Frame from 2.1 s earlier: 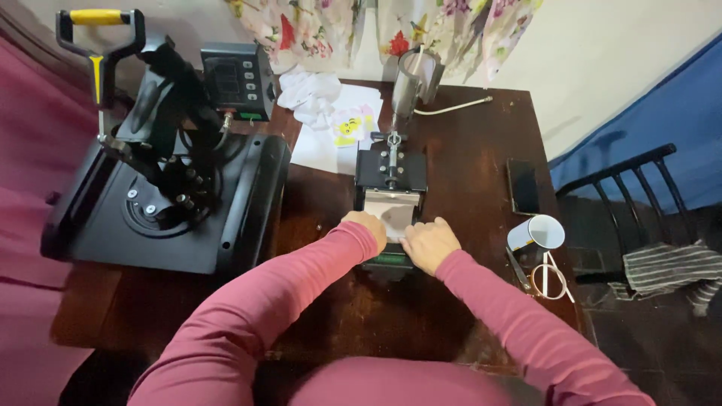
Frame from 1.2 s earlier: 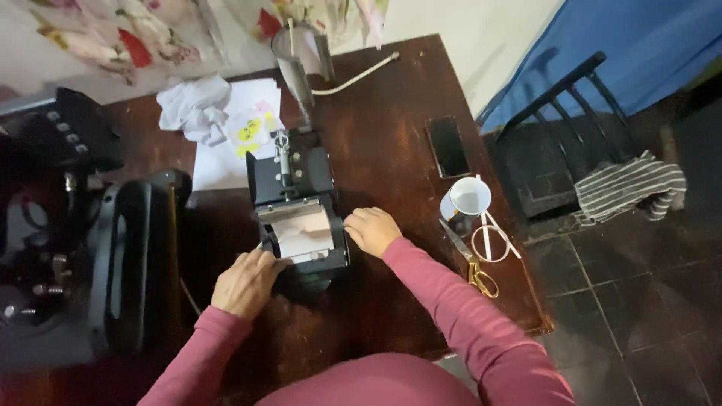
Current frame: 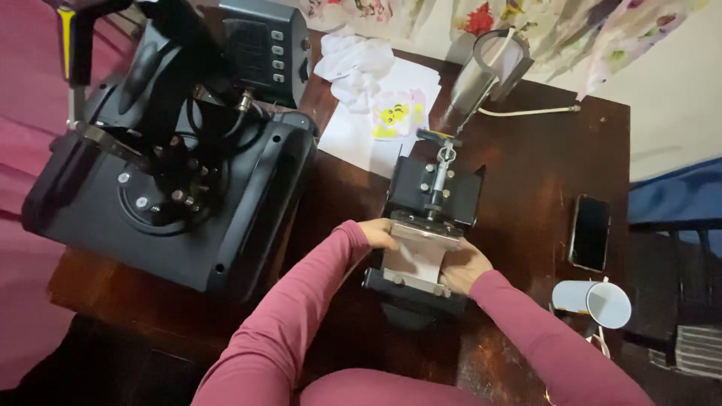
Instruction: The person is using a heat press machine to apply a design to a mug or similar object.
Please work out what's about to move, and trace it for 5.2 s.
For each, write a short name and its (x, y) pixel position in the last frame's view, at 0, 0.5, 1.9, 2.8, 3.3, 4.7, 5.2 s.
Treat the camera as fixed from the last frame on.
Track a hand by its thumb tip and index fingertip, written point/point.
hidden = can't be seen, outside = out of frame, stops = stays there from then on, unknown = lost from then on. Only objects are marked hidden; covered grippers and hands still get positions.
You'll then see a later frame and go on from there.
black mug press with yellow handle: (424, 229) (423, 228) (431, 231) (427, 223) (425, 213) (432, 231) (432, 237)
left hand: (396, 249)/(409, 240) (400, 249)/(410, 234) (408, 239)/(418, 205) (417, 234)/(415, 218) (409, 220)/(413, 214) (410, 248)/(411, 237) (406, 249)/(415, 225)
right hand: (432, 269)/(426, 251) (450, 262)/(450, 258) (453, 242)/(460, 244) (468, 199)/(479, 205) (438, 116)/(455, 131) (459, 197)/(464, 173) (455, 264)/(461, 242)

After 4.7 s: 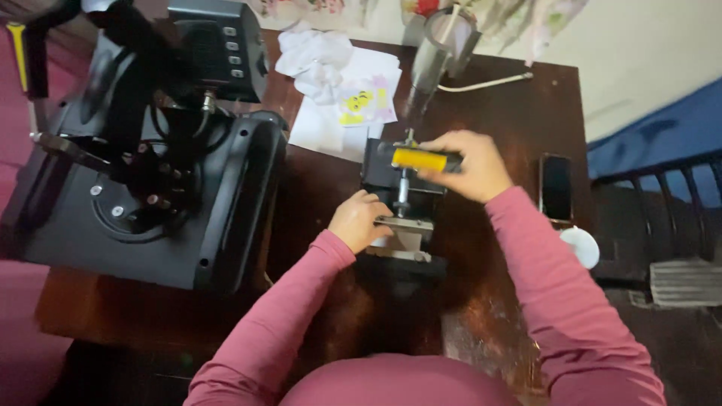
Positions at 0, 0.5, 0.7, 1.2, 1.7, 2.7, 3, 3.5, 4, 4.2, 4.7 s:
right hand: (422, 171)/(425, 148) (430, 238)/(433, 217) (426, 237)/(430, 225) (425, 236)/(429, 220) (444, 229)/(437, 220) (419, 228)/(433, 225) (424, 229)/(427, 224) (414, 227)/(432, 222) (413, 223)/(440, 229) (416, 237)/(428, 220) (417, 225)/(427, 222)

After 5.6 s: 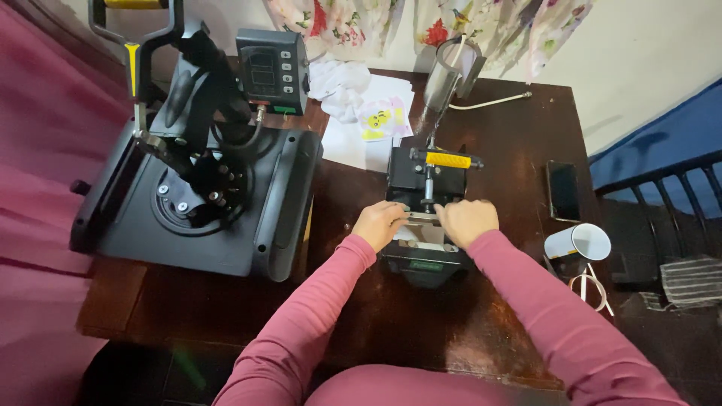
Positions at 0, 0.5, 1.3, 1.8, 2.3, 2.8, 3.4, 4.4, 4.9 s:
small metal thumb screw: hidden hidden hidden hidden hidden hidden (352, 229) (409, 213) (407, 208)
left hand: (405, 221)/(403, 215) (405, 221)/(404, 216) (406, 222)/(406, 216) (404, 221)/(404, 216) (405, 220)/(405, 215) (406, 221)/(405, 217) (350, 232)/(345, 218) (405, 217)/(405, 210) (400, 217)/(400, 204)
right hand: (438, 211)/(455, 222) (435, 212)/(458, 225) (439, 213)/(453, 220) (437, 213)/(454, 220) (437, 212)/(454, 222) (434, 219)/(452, 222) (487, 288)/(508, 295) (412, 219)/(416, 207) (418, 209)/(416, 206)

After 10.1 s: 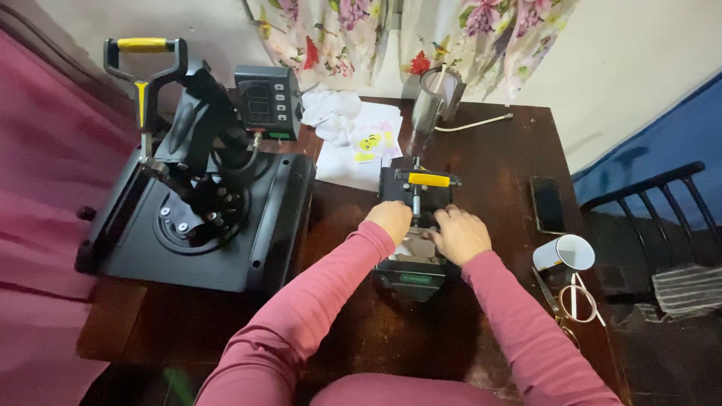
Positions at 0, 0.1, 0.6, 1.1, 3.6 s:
black mug press with yellow handle: (415, 228) (417, 227) (416, 229) (414, 232) (431, 211)
curved mug heating element with beige lining: (415, 247) (416, 247) (415, 250) (413, 252) (430, 232)
left hand: (404, 226)/(402, 221) (408, 236)/(399, 225) (404, 225)/(405, 226) (401, 230)/(398, 226) outside
right hand: (429, 235)/(439, 222) (433, 236)/(441, 224) (436, 234)/(436, 226) (427, 238)/(437, 233) (433, 104)/(441, 103)

